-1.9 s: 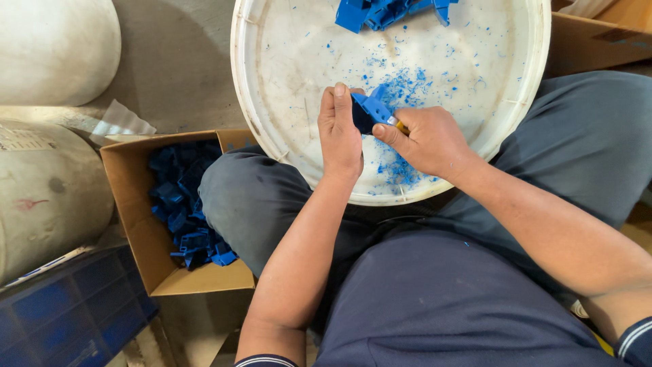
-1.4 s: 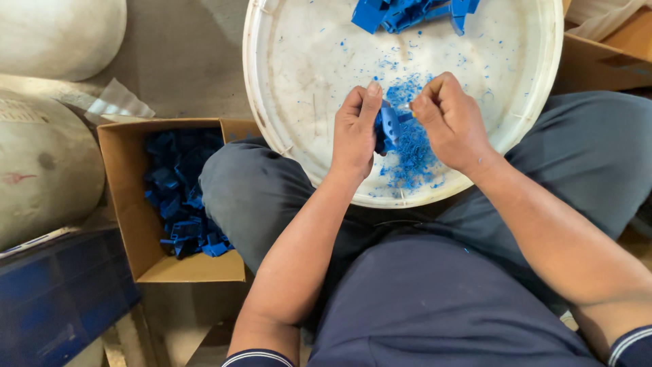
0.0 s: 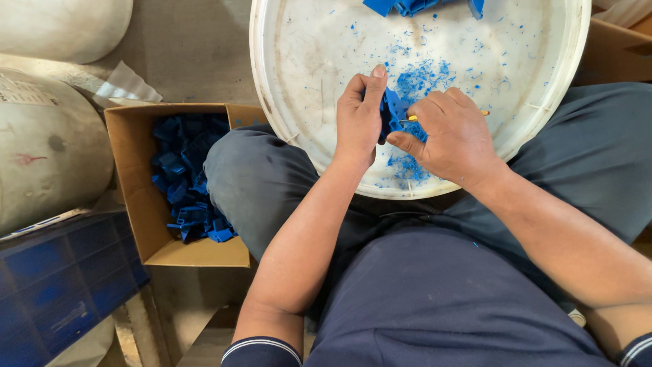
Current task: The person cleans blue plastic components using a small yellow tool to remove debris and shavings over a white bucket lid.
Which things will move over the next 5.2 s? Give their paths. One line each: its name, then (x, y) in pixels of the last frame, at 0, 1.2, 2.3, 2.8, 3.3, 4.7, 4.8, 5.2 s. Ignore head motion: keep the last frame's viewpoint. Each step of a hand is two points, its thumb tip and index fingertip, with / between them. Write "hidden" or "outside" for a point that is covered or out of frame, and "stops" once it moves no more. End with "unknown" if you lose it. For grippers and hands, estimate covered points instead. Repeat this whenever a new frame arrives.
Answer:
blue plastic component: (393, 114) (396, 98) (389, 100) (395, 110) (409, 117) (403, 118) stops
yellow utility knife: (416, 118) (421, 119) (415, 134) (437, 99) (429, 105) (425, 109) (425, 109) (422, 120)
left hand: (380, 68)/(380, 96) (377, 79)/(390, 86) (369, 82)/(370, 82) (395, 84)/(386, 80) (392, 82)/(395, 103) stops
right hand: (387, 141)/(415, 119) (404, 133)/(408, 130) (394, 143)/(422, 142) (416, 107)/(420, 106) (398, 149)/(422, 108) (392, 154)/(434, 121) (392, 154)/(431, 121) (389, 150)/(428, 129)

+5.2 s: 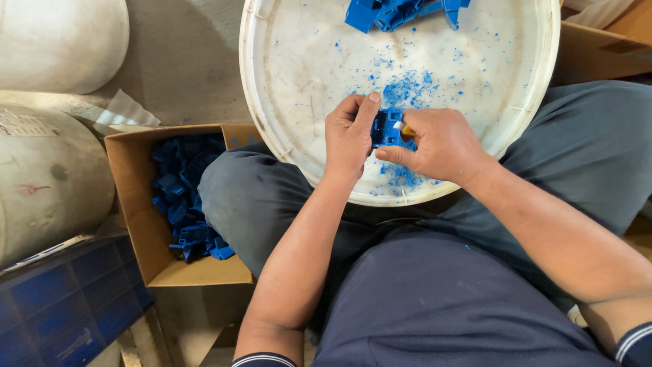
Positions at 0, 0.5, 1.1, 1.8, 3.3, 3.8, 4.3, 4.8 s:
blue plastic component: (389, 128) (387, 128) (385, 124) (388, 126) (384, 125) (386, 122) (385, 123) (387, 115)
yellow utility knife: (407, 131) (407, 128) (405, 142) (417, 113) (413, 135) (410, 120) (407, 131) (412, 123)
left hand: (375, 95)/(377, 115) (374, 94)/(375, 114) (371, 94)/(374, 114) (370, 100)/(380, 109) (366, 96)/(371, 121) (368, 100)/(374, 124) (363, 96)/(375, 120) (377, 119)/(375, 113)
right hand: (378, 161)/(415, 139) (378, 159)/(414, 138) (378, 152)/(417, 147) (387, 147)/(413, 117) (390, 145)/(422, 145) (383, 146)/(416, 124) (381, 146)/(418, 141) (385, 143)/(411, 131)

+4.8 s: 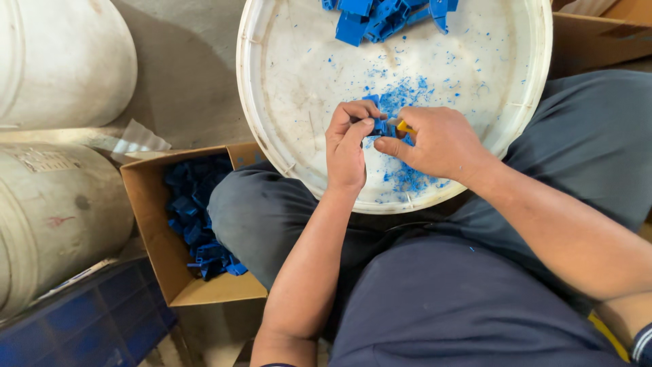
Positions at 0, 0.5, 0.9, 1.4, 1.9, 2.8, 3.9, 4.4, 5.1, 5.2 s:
blue plastic component: (378, 121) (380, 120) (374, 123) (381, 141) (382, 140) (379, 135) (377, 134) (375, 134) (369, 127) (369, 126)
yellow utility knife: (403, 126) (402, 133) (403, 129) (399, 129) (400, 133) (398, 133) (396, 137) (399, 146) (402, 133) (402, 134)
left hand: (368, 125)/(365, 120) (372, 129)/(369, 124) (361, 111)/(368, 114) (371, 109)/(375, 125) (373, 109)/(374, 127) (370, 105)/(373, 124) (368, 102)/(369, 122) (363, 101)/(365, 121) (343, 111)/(351, 113) (343, 111)/(351, 113)
right hand: (378, 148)/(404, 134) (377, 147)/(415, 144) (378, 154)/(406, 137) (376, 180)/(409, 136) (374, 173)/(410, 140) (372, 174)/(402, 137) (371, 174)/(402, 141) (370, 171)/(408, 151) (376, 148)/(406, 143) (376, 147)/(405, 144)

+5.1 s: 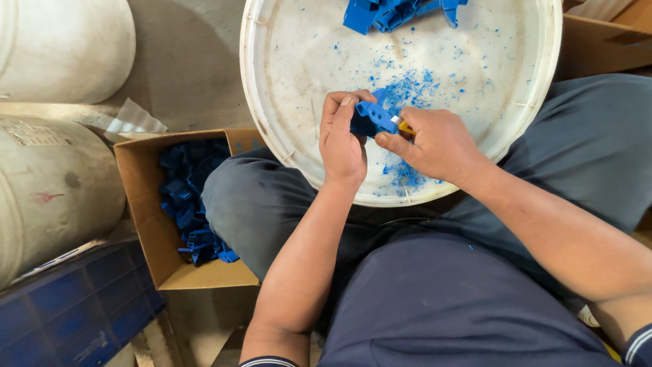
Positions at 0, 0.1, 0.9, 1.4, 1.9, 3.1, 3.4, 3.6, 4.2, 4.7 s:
blue plastic component: (373, 118) (373, 118) (381, 135) (376, 132) (374, 120) (375, 121) (373, 120) (373, 121) (375, 122) (378, 127)
yellow utility knife: (405, 126) (405, 128) (401, 107) (388, 121) (401, 125) (394, 126) stops
left hand: (347, 101)/(355, 104) (347, 101)/(355, 103) (367, 98)/(380, 114) (365, 94)/(369, 113) (349, 84)/(357, 103) (360, 86)/(365, 104) (354, 86)/(361, 110) (355, 85)/(361, 109) (362, 85)/(365, 108) (365, 87)/(364, 113)
right hand: (379, 141)/(408, 138) (378, 139)/(408, 138) (407, 100)/(418, 103) (392, 118)/(411, 116) (377, 152)/(392, 123) (370, 153)/(399, 133) (370, 151)/(395, 125) (371, 151)/(396, 125) (373, 155)/(401, 135) (374, 158)/(392, 128)

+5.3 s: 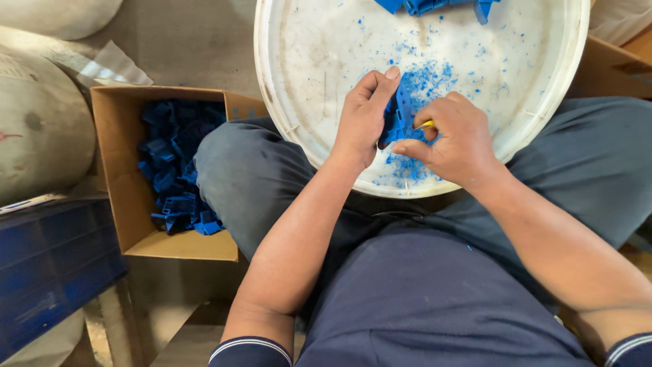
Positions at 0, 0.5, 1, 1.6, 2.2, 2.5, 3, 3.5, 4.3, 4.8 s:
blue plastic component: (397, 114) (404, 134) (403, 113) (387, 106) (400, 115) (400, 111) (397, 109) (397, 108) (399, 111) (388, 108)
yellow utility knife: (427, 124) (435, 121) (434, 103) (437, 136) (406, 134) (406, 130) (412, 124) (413, 124) (408, 127) (407, 135)
left hand: (393, 70)/(386, 97) (414, 100)/(408, 116) (386, 82)/(389, 84) (375, 77)/(374, 89) (394, 91)/(389, 94) (392, 88)/(389, 91) (388, 85)/(382, 94) (387, 85)/(380, 95) (391, 89)/(387, 94) (380, 83)/(375, 92)
right hand: (392, 150)/(422, 127) (409, 146)/(424, 130) (416, 113)/(415, 105) (429, 125)/(410, 111) (409, 142)/(402, 153) (411, 140)/(406, 144) (417, 138)/(414, 129) (416, 137)/(416, 133) (412, 142)/(404, 132) (412, 150)/(402, 135)

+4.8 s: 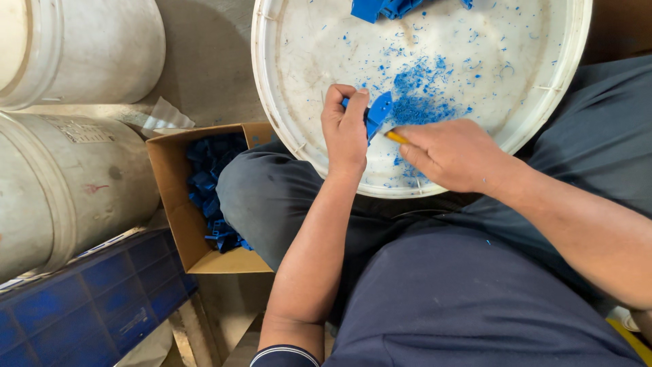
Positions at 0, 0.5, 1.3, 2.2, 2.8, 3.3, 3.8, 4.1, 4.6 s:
yellow utility knife: (397, 138) (405, 114) (393, 141) (393, 142) (395, 141) (394, 140) (397, 143) (400, 142) (418, 127)
left hand: (362, 92)/(359, 102) (363, 87)/(365, 91) (366, 102)/(360, 110) (367, 104)/(362, 113) (369, 108)/(362, 115) (367, 106)/(361, 113) (367, 103)/(363, 112) (367, 103)/(362, 111) (359, 97)/(359, 106)
right hand: (404, 152)/(395, 138) (411, 126)/(402, 124) (398, 149)/(395, 157) (399, 151)/(402, 151) (399, 151)/(394, 149) (401, 154)/(402, 149) (399, 154)/(394, 139) (401, 154)/(400, 142) (413, 140)/(426, 144)

